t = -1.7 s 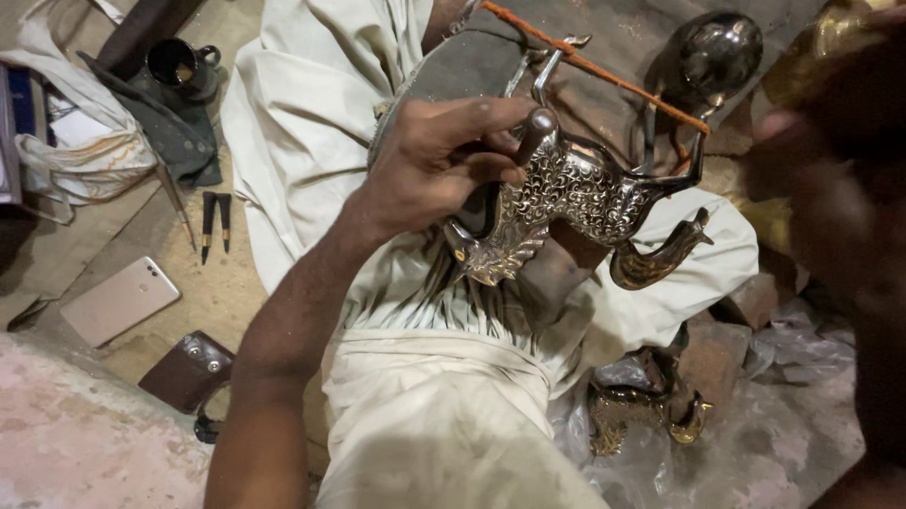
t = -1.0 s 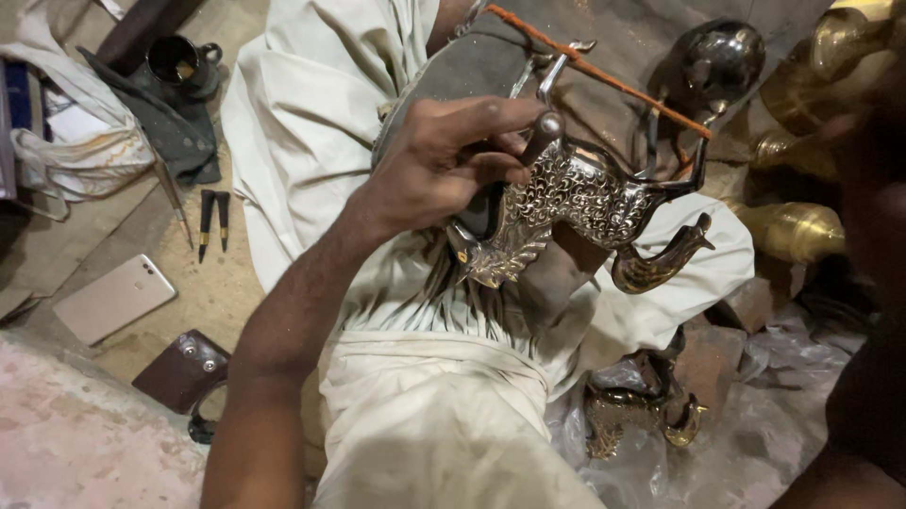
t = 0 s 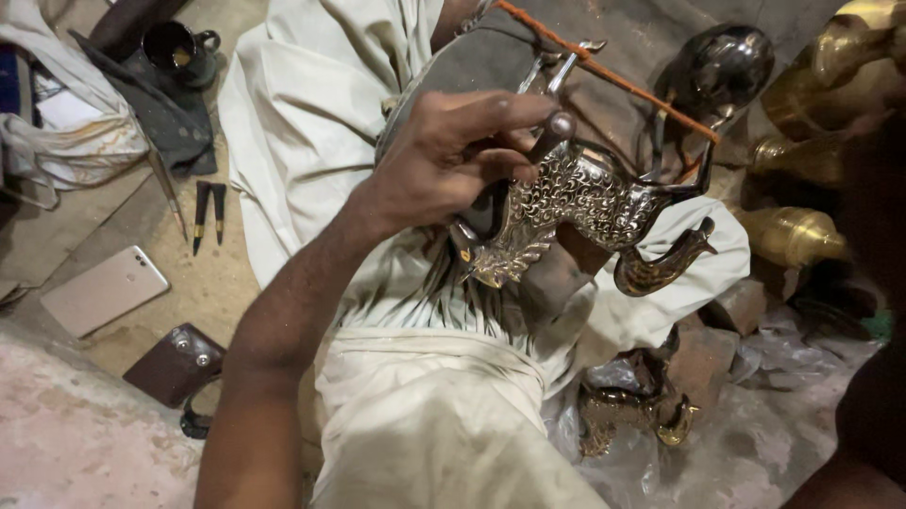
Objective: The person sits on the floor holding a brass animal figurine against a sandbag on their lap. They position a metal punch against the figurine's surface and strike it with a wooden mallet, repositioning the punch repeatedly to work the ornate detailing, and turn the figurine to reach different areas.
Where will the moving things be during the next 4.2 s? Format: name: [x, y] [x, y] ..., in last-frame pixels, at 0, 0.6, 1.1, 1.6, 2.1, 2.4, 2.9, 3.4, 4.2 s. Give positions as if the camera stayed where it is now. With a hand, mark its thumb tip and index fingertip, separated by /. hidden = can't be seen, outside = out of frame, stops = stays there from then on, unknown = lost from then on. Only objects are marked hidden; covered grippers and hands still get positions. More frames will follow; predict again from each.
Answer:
metal punch: [549, 141] [540, 145] [546, 136] [547, 128] [511, 87] [544, 116] [538, 130] [526, 141] [605, 186]
wooden block mallet: hidden [718, 108] [749, 86] [782, 61] [821, 33] [816, 44] [666, 81] [655, 122] [811, 140]
left hand: [535, 165]/[562, 109] [532, 168]/[554, 103] [535, 163]/[559, 105] [519, 154]/[546, 99] [524, 133]/[529, 72] [532, 154]/[545, 82] [533, 157]/[542, 91] [528, 158]/[537, 95] [570, 212]/[631, 159]
right hand: [752, 169]/[766, 92] [747, 165]/[758, 90] [742, 159]/[750, 88] [738, 154]/[748, 84] [741, 145]/[751, 74] [741, 140]/[750, 74] [746, 143]/[755, 80] [754, 176]/[763, 123] [737, 243]/[779, 166]

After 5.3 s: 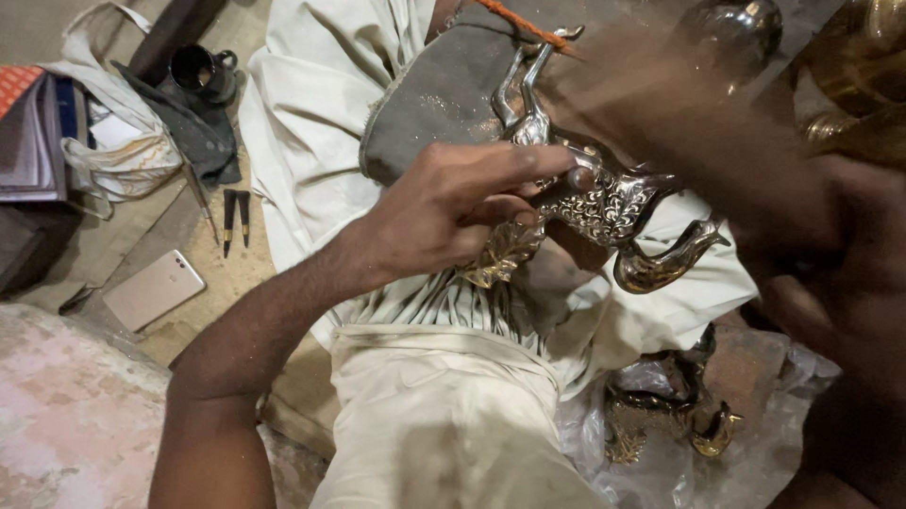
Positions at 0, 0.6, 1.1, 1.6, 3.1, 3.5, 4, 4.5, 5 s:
metal punch: [562, 188] [548, 197] [563, 188] hidden [581, 207] [592, 205] [592, 209] [583, 214] [588, 219]
wooden block mallet: [694, 141] [641, 174] [720, 190] [638, 204] [719, 201] [838, 255] [832, 241] [725, 250] [824, 288]
left hand: [520, 200]/[565, 166] [502, 194]/[571, 163] [522, 195]/[577, 168] [519, 215]/[570, 179] [538, 225]/[601, 175] [537, 216]/[608, 179] [552, 227]/[607, 184] stops
right hand: [744, 259]/[745, 205] [720, 254]/[751, 233] [727, 272]/[748, 242] [717, 277]/[759, 231] [772, 265]/[771, 255] [752, 272]/[768, 282] [749, 272]/[767, 288] [729, 298]/[755, 291] [712, 297]/[738, 297]

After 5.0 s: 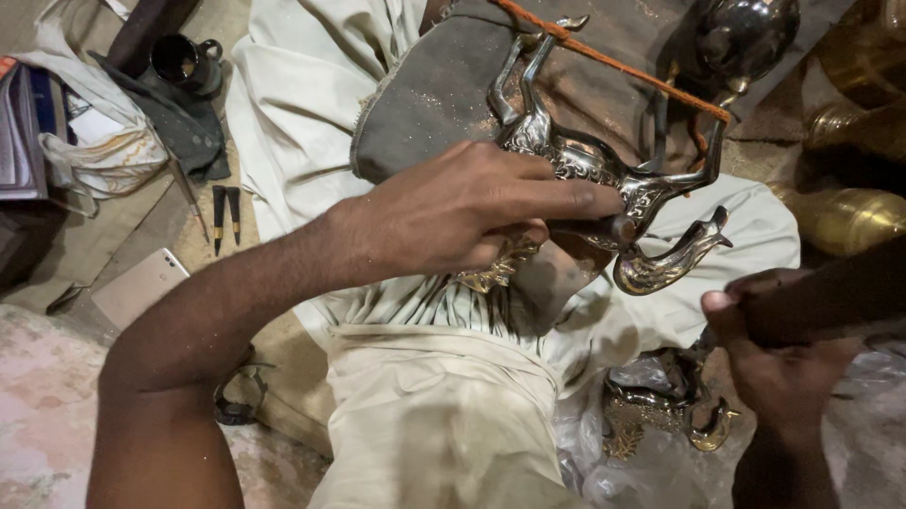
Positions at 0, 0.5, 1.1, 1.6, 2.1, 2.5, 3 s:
metal punch: [592, 229] [581, 236] [605, 246] [608, 263] [612, 262] stops
wooden block mallet: [835, 297] [703, 274] [804, 285] [739, 344] [754, 380] [787, 408] [783, 406]
left hand: [553, 234]/[617, 196] [536, 205]/[623, 199] [563, 221]/[596, 230] [572, 280]/[618, 244] [568, 251]/[614, 241] [573, 248]/[619, 251] [573, 257]/[617, 252]
right hand: [718, 303]/[744, 305] [713, 311]/[757, 303] [675, 334]/[740, 324] [626, 351]/[664, 356] [619, 354]/[668, 348] [629, 356]/[691, 349] [629, 345]/[665, 340]

